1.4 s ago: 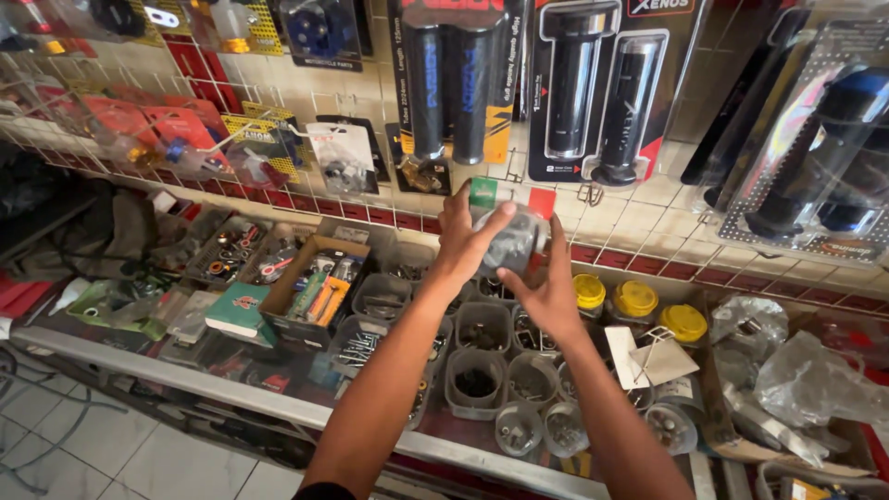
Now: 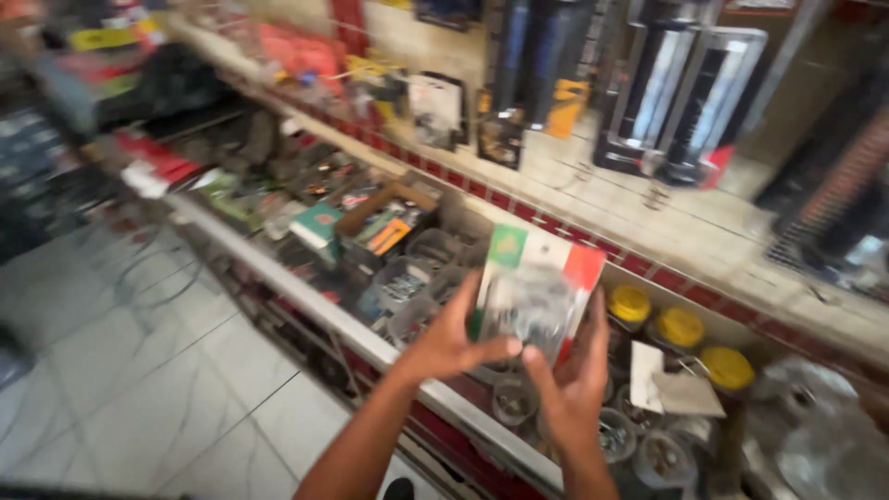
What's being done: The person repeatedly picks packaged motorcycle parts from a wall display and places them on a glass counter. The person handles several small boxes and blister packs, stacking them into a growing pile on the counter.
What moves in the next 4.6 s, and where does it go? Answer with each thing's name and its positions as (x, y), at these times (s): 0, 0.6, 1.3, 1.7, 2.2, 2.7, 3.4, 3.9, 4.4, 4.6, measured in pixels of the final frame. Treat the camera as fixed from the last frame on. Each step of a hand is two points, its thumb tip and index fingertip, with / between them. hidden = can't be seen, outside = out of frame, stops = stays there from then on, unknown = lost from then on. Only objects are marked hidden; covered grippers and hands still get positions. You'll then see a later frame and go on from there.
grey part in green-white-red blister pack: (535, 296) (309, 458) outside outside outside outside hidden hidden hidden hidden
left hand: (512, 336)/(501, 267) (317, 493)/(284, 462) outside unknown
right hand: (524, 348)/(590, 289) (345, 476)/(341, 398) outside outside unknown

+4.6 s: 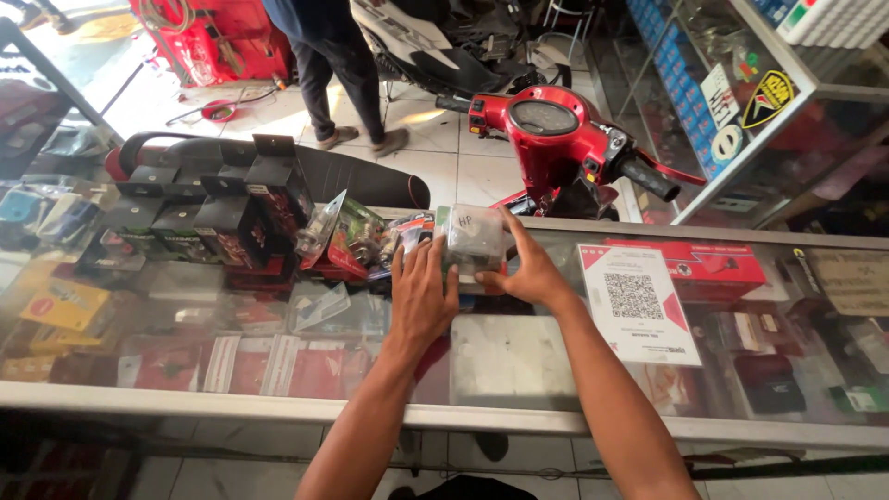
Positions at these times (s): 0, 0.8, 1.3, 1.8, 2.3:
left hand: (454, 268)/(440, 236) (472, 308)/(466, 278) (538, 434)/(547, 427) outside outside
right hand: (477, 280)/(505, 205) (500, 367)/(532, 325) outside outside unknown

